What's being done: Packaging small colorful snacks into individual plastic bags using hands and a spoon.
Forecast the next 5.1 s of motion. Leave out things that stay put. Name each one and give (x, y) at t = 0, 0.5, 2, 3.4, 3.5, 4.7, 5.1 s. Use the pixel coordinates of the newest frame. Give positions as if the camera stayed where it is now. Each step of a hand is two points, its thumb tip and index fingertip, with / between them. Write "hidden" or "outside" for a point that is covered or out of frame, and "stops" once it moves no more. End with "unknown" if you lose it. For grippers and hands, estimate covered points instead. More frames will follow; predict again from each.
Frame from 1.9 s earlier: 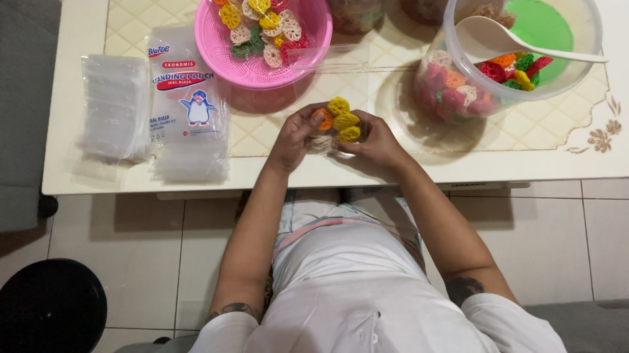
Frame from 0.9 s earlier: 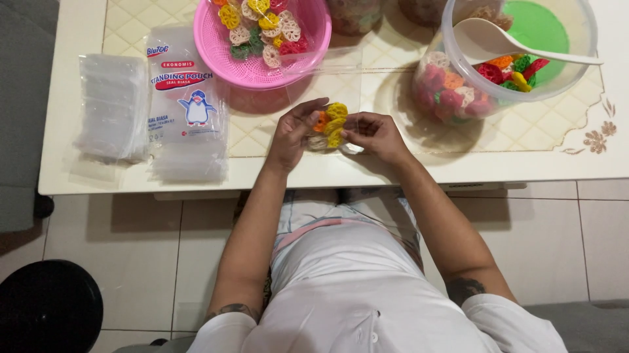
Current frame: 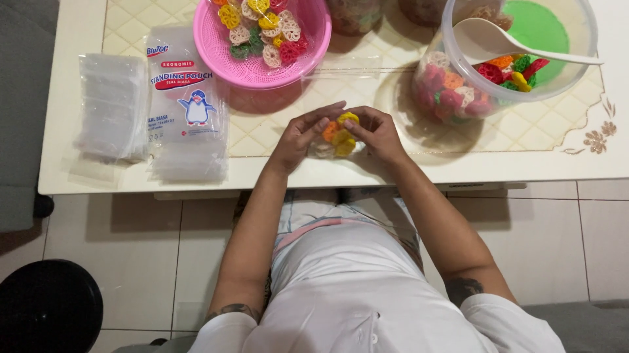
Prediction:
clear plastic pouch with colorful snacks: (338, 112) (334, 109) (349, 110) stops
left hand: (332, 120)/(343, 111) (319, 105)/(337, 101) (343, 136)/(341, 115) (323, 109)/(323, 100) (323, 108)/(322, 99) (338, 130)/(333, 112) (323, 112)/(326, 100)
right hand: (341, 123)/(340, 111) (336, 138)/(338, 121) (351, 114)/(346, 110) (342, 121)/(347, 113) (343, 120)/(348, 112) (343, 125)/(346, 112) (341, 119)/(340, 111)

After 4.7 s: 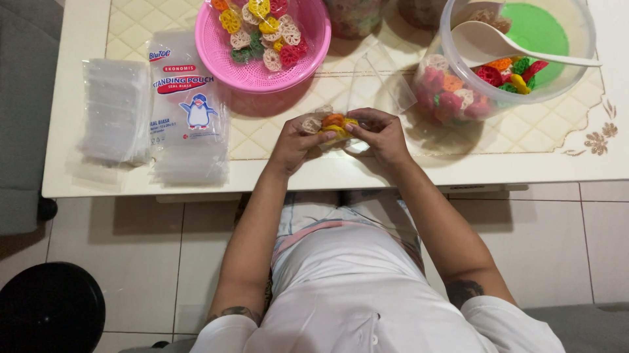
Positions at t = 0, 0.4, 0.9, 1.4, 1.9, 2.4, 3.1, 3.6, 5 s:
clear plastic pouch with colorful snacks: (352, 110) (348, 113) (347, 117) (336, 124) (334, 123) (335, 122) (343, 119) (351, 119) (349, 117)
white plastic spoon: (507, 48) (507, 48) (507, 48) (507, 48) (507, 48) (507, 48) (499, 43) (486, 51) (507, 39)
left hand: (340, 134)/(334, 115) (325, 116)/(328, 104) (332, 127)/(329, 110) (314, 114)/(286, 93) (355, 154)/(322, 85) (361, 161)/(329, 78) (363, 150)/(334, 71) (366, 149)/(347, 78) (364, 146)/(343, 72)
right hand: (344, 129)/(347, 116) (343, 122)/(342, 115) (342, 128)/(343, 119) (359, 113)/(354, 101) (345, 135)/(337, 114) (370, 166)/(379, 101) (519, 47)/(523, 49) (505, 52)/(507, 48) (534, 37)/(537, 44)

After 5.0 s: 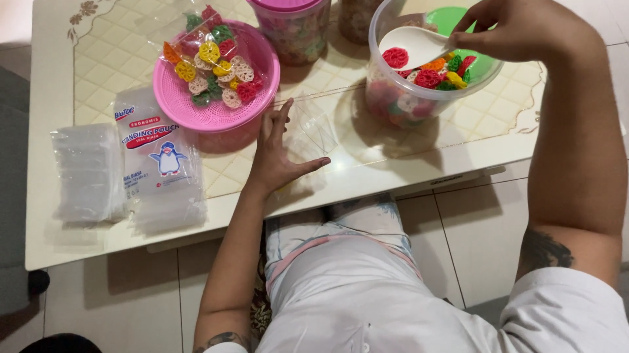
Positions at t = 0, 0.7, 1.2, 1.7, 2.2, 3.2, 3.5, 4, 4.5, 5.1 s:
clear plastic pouch with colorful snacks: (307, 139) (313, 147) (302, 154) (282, 149) (281, 143) (303, 130) (299, 128) (299, 130) (301, 131) (303, 156)
white plastic spoon: (432, 45) (369, 103) (358, 93) (425, 58) (389, 69) stops
red wheel-shaped snack: (395, 58) (340, 118) (300, 154) (292, 152) (284, 150) (297, 142) (296, 135) (297, 138) (297, 138) (291, 161)
left hand: (327, 163)/(292, 100) (339, 169)/(303, 103) (335, 164)/(298, 110) (306, 132)/(261, 108) (287, 119)/(254, 111) (307, 164)/(304, 145) (279, 138)/(295, 128) (300, 156)/(300, 136) (304, 163)/(299, 136) (308, 157)/(272, 119)
right hand: (452, 41)/(459, 45) (392, 91)/(393, 93) (389, 82)/(406, 82) (449, 54)/(456, 54) (388, 106)/(384, 94) (321, 160)/(317, 146) (318, 154)/(316, 141) (316, 154)/(316, 143) (314, 154)/(314, 144) (328, 138)/(330, 132)

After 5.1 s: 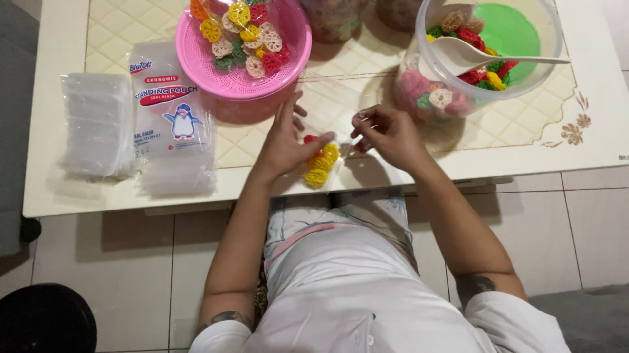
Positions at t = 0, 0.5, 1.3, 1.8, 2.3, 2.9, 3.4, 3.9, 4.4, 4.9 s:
clear plastic pouch with colorful snacks: (325, 140) (318, 124) (321, 120) (321, 119) (322, 117) (322, 119) (329, 121) stops
white plastic spoon: (480, 58) (480, 58) (458, 63) (470, 51) (475, 58) (499, 35) (472, 49) (412, 88) (387, 96) (501, 17)
red wheel-shaped snack: (313, 143) (305, 136) (306, 132) (305, 132) (305, 131) (304, 133) (310, 134) (310, 136) hidden hidden
red wheel-shaped snack: hidden hidden hidden hidden hidden (447, 39) (412, 60) (365, 100) (345, 116) (313, 141)
left hand: (331, 142)/(299, 97) (345, 138)/(303, 80) (344, 137)/(307, 77) (343, 136)/(306, 76) (342, 135)/(306, 76) (341, 140)/(307, 76) (353, 143)/(319, 72) (355, 145)/(322, 73) (358, 145)/(323, 72) (352, 144)/(318, 75)
right hand: (354, 125)/(356, 119) (467, 50)/(469, 30) (457, 66)/(461, 67) (472, 54)/(483, 53) (474, 63)/(481, 62) (506, 36)/(516, 46) (484, 46)/(495, 50) (433, 85)/(429, 84) (409, 91)/(415, 98) (522, 13)/(540, 17)

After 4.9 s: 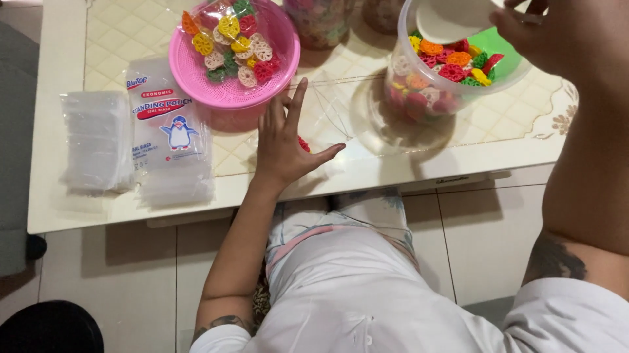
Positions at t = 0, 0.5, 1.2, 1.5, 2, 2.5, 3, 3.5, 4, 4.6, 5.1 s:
clear plastic pouch with colorful snacks: (318, 127) (321, 125) (322, 126) (327, 129) (326, 131) (320, 130) (321, 130) (320, 130) (323, 134) (327, 142) (306, 135)
white plastic spoon: (472, 17) (438, 71) (472, 36) (417, 75) (369, 106) (469, 23) (449, 67) (456, 52) (433, 56) (380, 94) (469, 24)
red wheel-shaped snack: hidden hidden (433, 44) (382, 92) (322, 145) (316, 144) (317, 145) (316, 146) (323, 147) (330, 149) (311, 136)
beige wheel-shaped snack: hidden hidden hidden hidden hidden hidden hidden hidden (394, 73) (330, 125) (297, 129)
left hand: (343, 146)/(304, 81) (344, 147)/(305, 80) (345, 150)/(309, 81) (351, 152)/(316, 80) (350, 154)/(318, 82) (343, 152)/(307, 82) (345, 152)/(308, 84) (343, 154)/(308, 85) (350, 156)/(313, 82) (357, 158)/(321, 89) (337, 132)/(281, 81)
right hand: (499, 11)/(516, 14) (450, 76)/(461, 80) (489, 33)/(510, 44) (445, 74)/(451, 72) (390, 103)/(401, 107) (495, 22)/(511, 23) (465, 70)/(473, 64) (471, 51)/(490, 64) (458, 52)/(478, 64) (394, 87)/(405, 87) (488, 26)/(506, 35)

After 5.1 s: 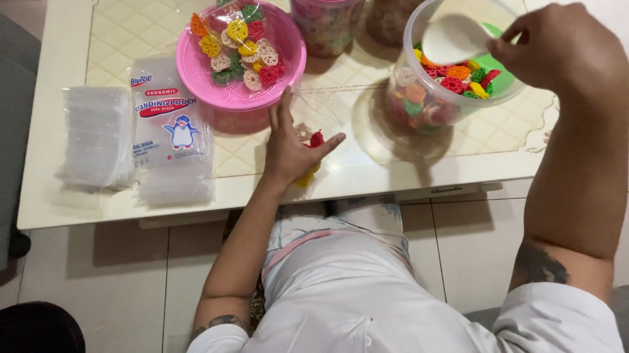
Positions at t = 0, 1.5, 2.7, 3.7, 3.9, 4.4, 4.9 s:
clear plastic pouch with colorful snacks: (312, 139) (325, 135) (320, 131) (320, 129) (319, 126) (319, 124) (326, 121)
white plastic spoon: (470, 40) (438, 73) stops
red wheel-shaped snack: (316, 140) (337, 123) (332, 119) (330, 118) (330, 118) (329, 117) (338, 110)
beige wheel-shaped snack: (303, 132) (319, 129) (313, 127) (312, 128) (313, 128) (312, 126) (318, 117)
left hand: (341, 137)/(289, 85) (322, 153)/(317, 133) (319, 144)/(315, 131) (320, 142)/(316, 130) (320, 140)/(317, 130) (318, 142)/(315, 129) (323, 158)/(318, 127)
right hand: (489, 44)/(505, 52) (317, 158)/(324, 145) (323, 155)/(324, 140) (323, 155)/(323, 139) (323, 155)/(324, 138) (321, 152)/(322, 136) (326, 144)/(329, 128)

